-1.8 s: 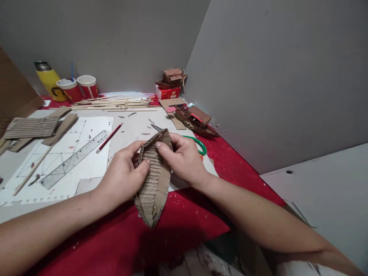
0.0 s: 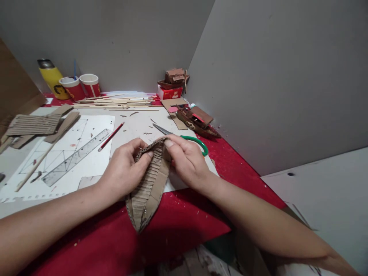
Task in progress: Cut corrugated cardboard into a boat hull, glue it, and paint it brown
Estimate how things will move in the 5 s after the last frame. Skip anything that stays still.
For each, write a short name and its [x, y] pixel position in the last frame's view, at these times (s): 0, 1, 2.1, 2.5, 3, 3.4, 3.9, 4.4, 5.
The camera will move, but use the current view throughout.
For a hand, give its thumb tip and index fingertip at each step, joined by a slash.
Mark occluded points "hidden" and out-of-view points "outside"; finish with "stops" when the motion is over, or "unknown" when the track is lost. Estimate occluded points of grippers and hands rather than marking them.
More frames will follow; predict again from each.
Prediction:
unpainted cardboard boat hull: [149, 182] [141, 168] [137, 138] [145, 127] [152, 111] [154, 112] [139, 119] [136, 117] [130, 117]
left hand: [154, 152]/[152, 157] [142, 139]/[140, 139] [118, 127]/[123, 125] [117, 118]/[132, 125] [116, 130]/[118, 128] [124, 123]/[121, 120] [125, 116]/[132, 113] [141, 133]/[144, 128] [139, 129]/[142, 124]
right hand: [164, 142]/[167, 156] [146, 161]/[141, 148] [155, 149]/[152, 132] [176, 119]/[169, 128] [185, 107]/[182, 123] [182, 113]/[182, 123] [175, 118]/[169, 127] [166, 135]/[163, 127] [157, 141]/[148, 149]

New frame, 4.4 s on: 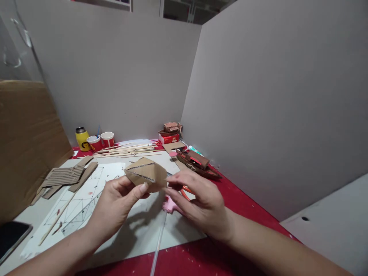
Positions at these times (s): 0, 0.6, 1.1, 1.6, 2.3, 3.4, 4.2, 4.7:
unpainted cardboard boat hull: [148, 174] [145, 176] [141, 166] [145, 187] [149, 201] [144, 202] [142, 198] [141, 194]
left hand: [152, 186]/[153, 181] [151, 185]/[152, 180] [120, 170]/[123, 164] [143, 213]/[147, 217] [136, 202]/[147, 195] [136, 205]/[141, 203] [136, 203]/[135, 206] [137, 204]/[142, 210]
right hand: [169, 189]/[166, 184] [163, 195]/[158, 200] outside [176, 195]/[170, 177] [151, 185]/[146, 173] [151, 223]/[147, 206] [149, 216]/[146, 206] [147, 215]/[147, 208]

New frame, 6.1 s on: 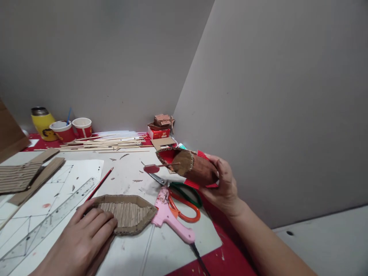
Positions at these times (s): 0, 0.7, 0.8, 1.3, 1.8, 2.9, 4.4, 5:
brown painted model boat with curved canopy: [189, 166] [183, 175] [183, 175] [181, 173] [181, 172] [184, 160] [186, 166] [186, 166]
left hand: [112, 233]/[123, 227] [111, 234]/[123, 226] [111, 233]/[123, 226] [110, 234]/[121, 225] [108, 239]/[120, 225] [96, 242]/[118, 235] [96, 237]/[105, 239] [98, 240]/[112, 229]
right hand: [198, 178]/[218, 163] [195, 185]/[214, 174] [194, 184]/[213, 173] [194, 181]/[202, 170] [193, 181]/[202, 163] [188, 171]/[195, 149] [206, 181]/[207, 191] [196, 187]/[193, 188]

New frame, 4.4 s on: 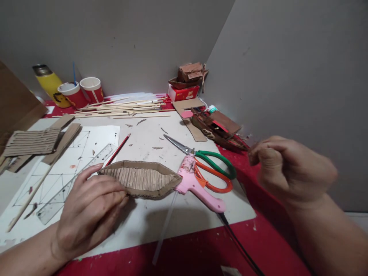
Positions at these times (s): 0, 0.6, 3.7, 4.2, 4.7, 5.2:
left hand: [116, 199]/[124, 202] [119, 201]/[132, 193] [137, 236]/[144, 230] outside [134, 217]/[145, 207] [139, 191]/[139, 191]
right hand: [254, 148]/[253, 160] [235, 155]/[231, 157] unknown

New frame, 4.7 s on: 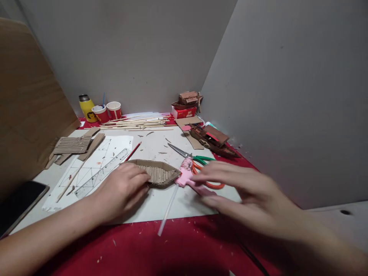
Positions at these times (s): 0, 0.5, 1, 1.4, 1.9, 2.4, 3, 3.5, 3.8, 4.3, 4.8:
unpainted cardboard boat hull: [154, 174] [155, 173] [154, 174] [153, 171] [152, 172] [151, 173] [161, 152] [143, 153] [145, 177] [154, 193] [156, 188]
left hand: [148, 189]/[155, 185] [150, 180]/[150, 181] [149, 182]/[150, 184] [151, 182]/[151, 184] [149, 180]/[153, 180] [150, 180]/[152, 186] [131, 149]/[122, 123] [138, 138]/[153, 142] [143, 146]/[169, 165] [162, 163]/[185, 188] [165, 162]/[180, 176]

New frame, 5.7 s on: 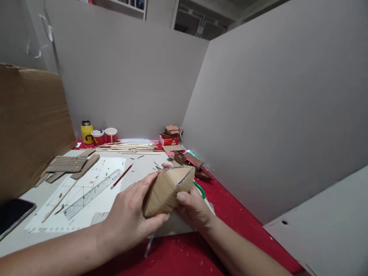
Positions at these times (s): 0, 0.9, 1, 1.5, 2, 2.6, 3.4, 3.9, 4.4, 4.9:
unpainted cardboard boat hull: [167, 190] [167, 194] [166, 195] [165, 192] [145, 171] [147, 176] [128, 198] [131, 198] [141, 197] [138, 195]
pink hot glue gun: [168, 195] [168, 195] [168, 195] [168, 195] [168, 195] [168, 195] [168, 195] [168, 195] [173, 199] [190, 197]
left hand: [165, 213]/[161, 172] [162, 221]/[163, 176] [162, 221]/[164, 176] [161, 219]/[162, 175] [155, 176]/[138, 157] [144, 166]/[141, 167] [110, 143]/[106, 143] [130, 158]/[129, 165] [142, 215]/[139, 214] [135, 206]/[136, 213]
right hand: [178, 195]/[166, 166] [173, 208]/[164, 172] [169, 208]/[162, 173] [163, 200]/[159, 172] [157, 203]/[153, 171] [158, 188]/[153, 188] [153, 208]/[141, 209] [178, 190]/[171, 185] [181, 214]/[177, 199] [203, 208]/[196, 196]

